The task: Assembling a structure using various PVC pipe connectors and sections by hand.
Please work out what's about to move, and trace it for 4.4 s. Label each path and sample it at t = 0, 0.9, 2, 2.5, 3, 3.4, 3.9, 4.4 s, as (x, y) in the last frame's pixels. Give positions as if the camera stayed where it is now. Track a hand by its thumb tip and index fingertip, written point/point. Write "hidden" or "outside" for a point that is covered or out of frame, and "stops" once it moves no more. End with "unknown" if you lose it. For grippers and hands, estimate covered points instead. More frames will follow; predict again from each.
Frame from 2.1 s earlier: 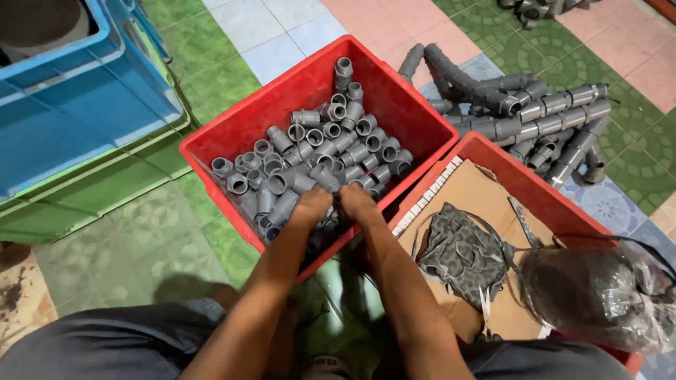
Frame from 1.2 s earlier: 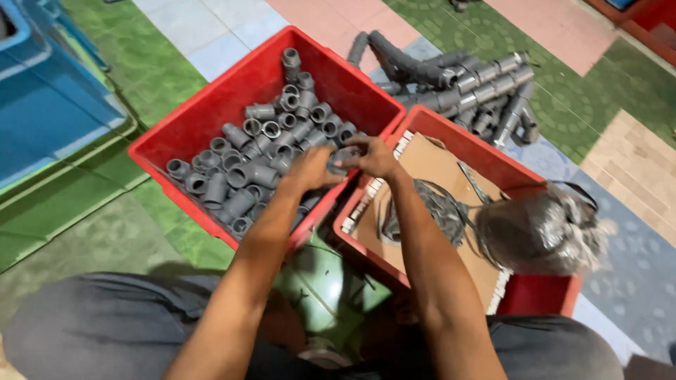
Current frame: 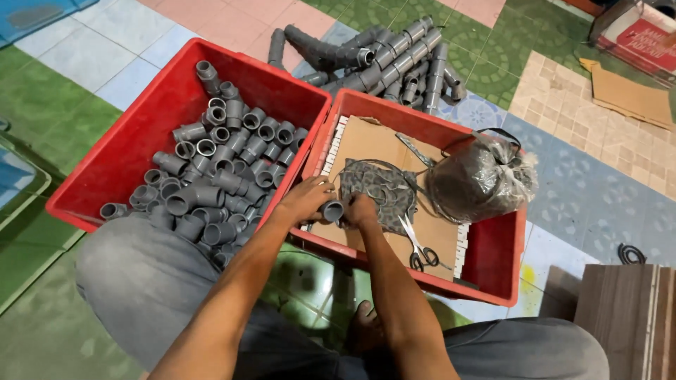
gray PVC pipe connector: (332, 211) (365, 193) (350, 195) (348, 192) (351, 192) (352, 195) (348, 199) (351, 201)
gray plastic string: (386, 167) (377, 160) (396, 193) (380, 185) (378, 185) (375, 196) (384, 216) (381, 203)
left hand: (324, 217)/(333, 200) (356, 212)/(354, 192) (343, 210)/(348, 186) (342, 205)/(348, 184) (347, 208)/(351, 185) (347, 211)/(352, 189) stops
right hand: (346, 204)/(348, 202) (395, 148)/(369, 165) (392, 200)/(392, 199) (389, 187)/(389, 184) (383, 193)/(385, 187) (367, 202)/(370, 191) (392, 224)/(396, 225) (383, 206)/(384, 199)

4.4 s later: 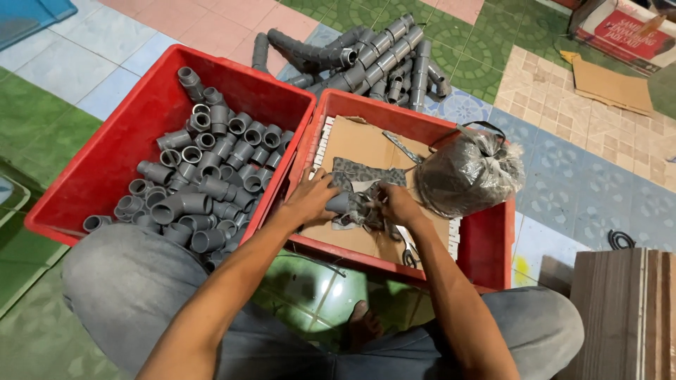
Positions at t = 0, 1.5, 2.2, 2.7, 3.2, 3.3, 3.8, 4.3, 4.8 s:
gray PVC pipe connector: (339, 203) (352, 229) (348, 253) (345, 272) (335, 271) (339, 271) (348, 273) (349, 272) (339, 268)
gray plastic string: (370, 203) (328, 207) (342, 230) (338, 214) (341, 199) (339, 196) (345, 212) (335, 198) (338, 188)
left hand: (332, 215)/(336, 194) (324, 194)/(325, 193) (329, 199)/(324, 188) (325, 153)/(330, 153) (346, 210)/(347, 213) (341, 193)/(344, 194) (344, 232)/(343, 235) (345, 194)/(340, 194) (342, 192)/(337, 194)
right hand: (371, 206)/(373, 198) (364, 235)/(367, 237) (349, 202)/(345, 211) (342, 245)/(338, 241) (355, 187)/(357, 192) (329, 226)/(333, 218) (355, 182)/(349, 191) (339, 216)/(337, 222) (335, 206)/(328, 199)

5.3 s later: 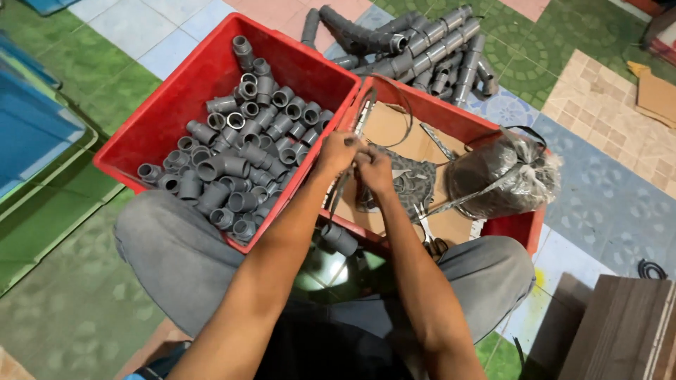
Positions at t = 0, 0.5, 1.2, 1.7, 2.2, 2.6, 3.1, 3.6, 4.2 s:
gray plastic string: (354, 153) (346, 198) (351, 194) (359, 204) (356, 201) (344, 191) (331, 196) (344, 158) (344, 158)
left hand: (362, 143)/(361, 140) (357, 189)/(354, 187) (362, 180)/(359, 176) (370, 171)/(364, 171) (363, 177)/(355, 179) (348, 169)/(345, 168) (252, 152)/(254, 148) (257, 143)/(256, 143) (248, 145)/(253, 150)
right hand: (357, 157)/(351, 152) (339, 218)/(342, 216) (348, 204)/(356, 199) (348, 219)/(345, 226) (354, 196)/(353, 203) (348, 187)/(347, 185) (292, 149)/(293, 141) (264, 161)/(263, 158) (263, 166)/(268, 159)

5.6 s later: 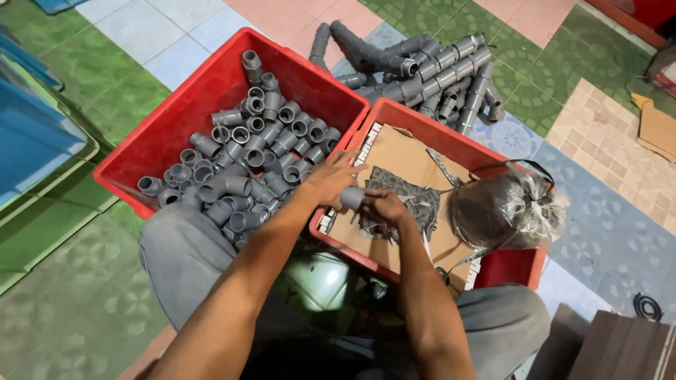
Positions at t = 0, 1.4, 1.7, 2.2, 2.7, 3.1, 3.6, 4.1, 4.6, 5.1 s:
gray PVC pipe connector: (353, 197) (341, 186) (342, 185) (335, 183) (351, 194) (355, 213) (350, 298) (354, 296) (321, 259) (344, 277)
gray plastic string: (370, 206) (364, 178) (365, 190) (361, 189) (386, 223) (365, 249) (354, 241) (359, 210) (361, 199) (371, 194)
left hand: (339, 209)/(352, 186) (327, 197)/(337, 174) (330, 196)/(339, 174) (325, 197)/(331, 170) (332, 206)/(337, 181) (333, 183)/(334, 179) (340, 160)/(341, 158) (366, 213)/(364, 215) (361, 180)/(356, 178) (373, 186)/(375, 188)
right hand: (362, 199)/(359, 190) (382, 184)/(377, 180) (370, 185)/(369, 181) (378, 190)/(378, 193) (352, 197)/(366, 189) (359, 241)/(360, 237) (338, 223)/(359, 242) (398, 141)/(370, 157) (373, 171)/(364, 178) (387, 156)/(383, 163)

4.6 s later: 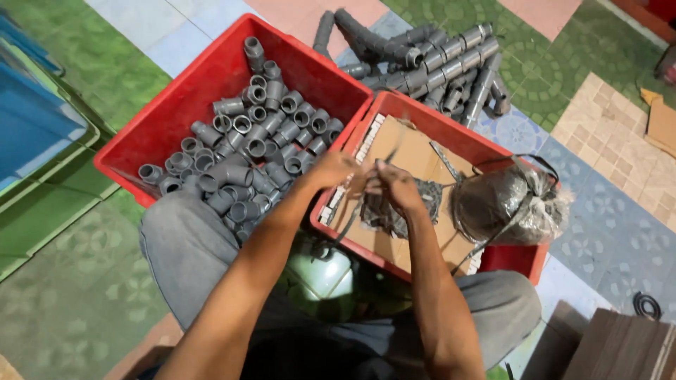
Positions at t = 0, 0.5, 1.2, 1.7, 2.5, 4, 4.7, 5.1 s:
gray PVC pipe connector: (322, 249) (346, 268) (334, 271) stops
gray PVC pipe connector: hidden hidden hidden hidden hidden (280, 183) (335, 176) (346, 180)
gray plastic string: (364, 190) (374, 186) (342, 200) (371, 154) (371, 154) (371, 154) (371, 154) (380, 150)
left hand: (365, 171)/(359, 169) (376, 177)/(379, 179) (264, 169)/(262, 166) (232, 173)/(218, 163) (267, 159)/(263, 159) (276, 195)/(271, 184) (324, 190)/(337, 163) (336, 196)/(342, 170)
right hand: (376, 162)/(368, 170) (392, 148)/(387, 154) (318, 166)/(347, 132) (251, 180)/(249, 163) (287, 191)/(280, 165) (278, 198)/(282, 182) (328, 194)/(335, 172) (371, 156)/(396, 148)

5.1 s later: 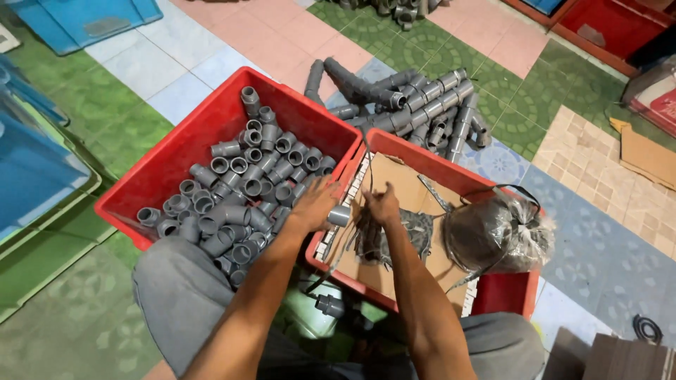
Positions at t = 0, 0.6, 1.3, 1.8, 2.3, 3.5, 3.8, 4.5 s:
gray PVC pipe connector: (339, 215) (343, 217) (340, 220) (336, 215) (336, 214) (351, 226) (353, 226) (349, 276)
gray plastic string: (371, 185) (381, 210) (360, 209) (356, 211) (355, 216) (386, 265) (388, 266) (343, 230)
left hand: (330, 231)/(335, 206) (333, 228)/(336, 208) (329, 236)/(331, 214) (326, 228)/(327, 207) (328, 229)/(328, 203) (336, 231)/(345, 213) (329, 221)/(332, 211) (332, 200)/(335, 198)
right hand: (362, 191)/(386, 183) (384, 216)/(388, 202) (348, 209)/(346, 206) (357, 210)/(356, 210) (358, 213)/(357, 211) (338, 249)/(346, 234) (338, 252)/(347, 236) (348, 257)/(340, 253)

